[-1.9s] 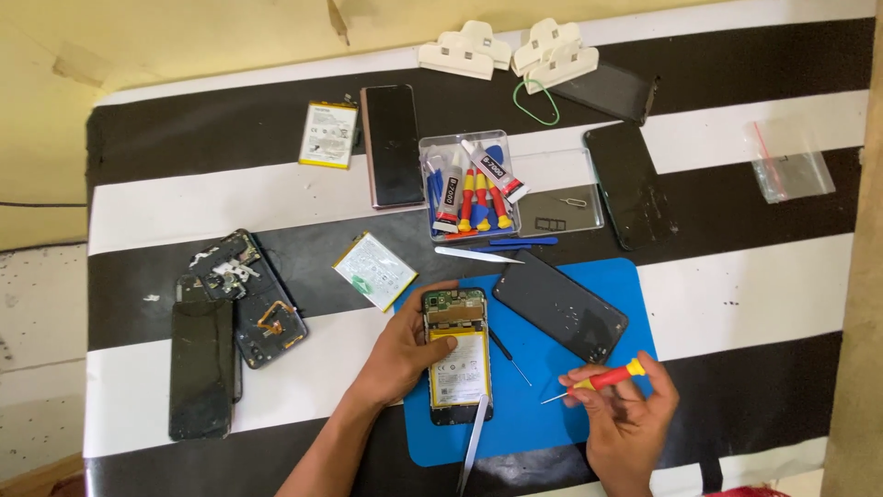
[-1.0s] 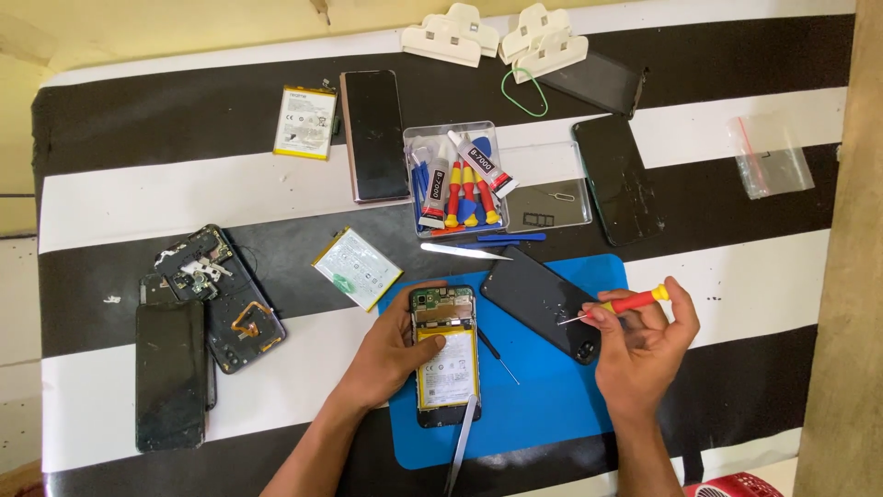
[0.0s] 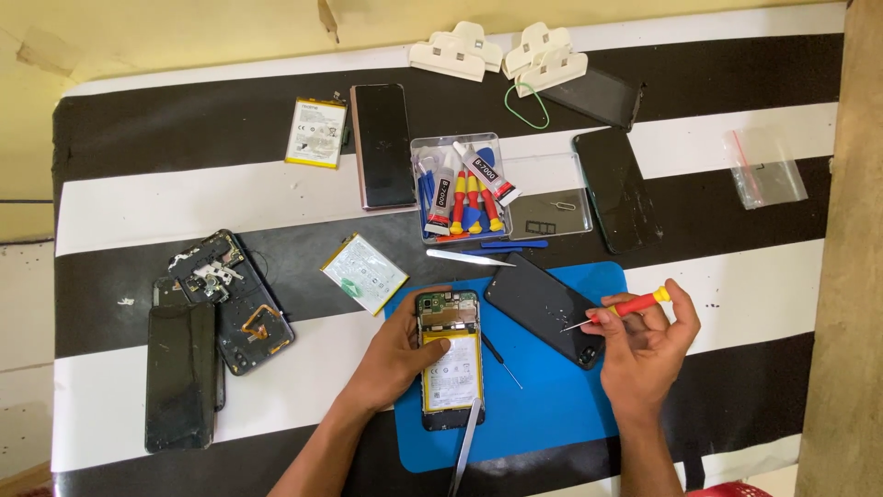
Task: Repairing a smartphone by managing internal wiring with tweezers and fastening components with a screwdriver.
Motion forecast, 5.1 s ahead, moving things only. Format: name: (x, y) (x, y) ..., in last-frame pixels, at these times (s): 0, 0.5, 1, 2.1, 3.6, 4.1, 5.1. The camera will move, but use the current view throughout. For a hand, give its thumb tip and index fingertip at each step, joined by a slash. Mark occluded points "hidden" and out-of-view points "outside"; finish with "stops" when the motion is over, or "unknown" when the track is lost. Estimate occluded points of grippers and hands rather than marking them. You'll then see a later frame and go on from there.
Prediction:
red and yellow screwdriver: (628, 306) (629, 307) (623, 310) (544, 279) (510, 290) (507, 291) (514, 284)
right hand: (604, 313)/(664, 281) (604, 312)/(667, 282) (599, 317)/(658, 284) (521, 287)/(584, 259) (489, 295)/(550, 267) (487, 297)/(542, 271) (493, 290)/(553, 262)

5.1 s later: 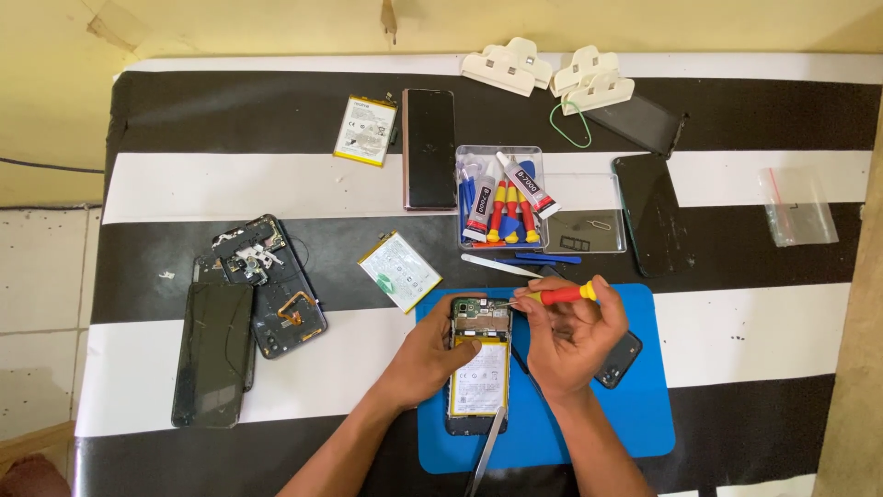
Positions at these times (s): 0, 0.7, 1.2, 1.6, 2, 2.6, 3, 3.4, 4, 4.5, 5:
left hand: (471, 353)/(479, 307) (474, 352)/(481, 305) (473, 353)/(478, 306) (472, 352)/(480, 305) (472, 353)/(480, 306) (475, 350)/(483, 305) (473, 353)/(481, 306) (482, 345)/(482, 303) (483, 346)/(479, 310) (483, 339)/(483, 310) (485, 336)/(481, 304)
right hand: (532, 300)/(598, 278) (533, 300)/(597, 275) (532, 303)/(596, 277) (532, 302)/(596, 278) (536, 300)/(604, 275) (532, 301)/(599, 272) (538, 301)/(604, 272) (531, 302)/(593, 275) (532, 302)/(592, 271) (533, 288)/(583, 256) (532, 295)/(583, 259)

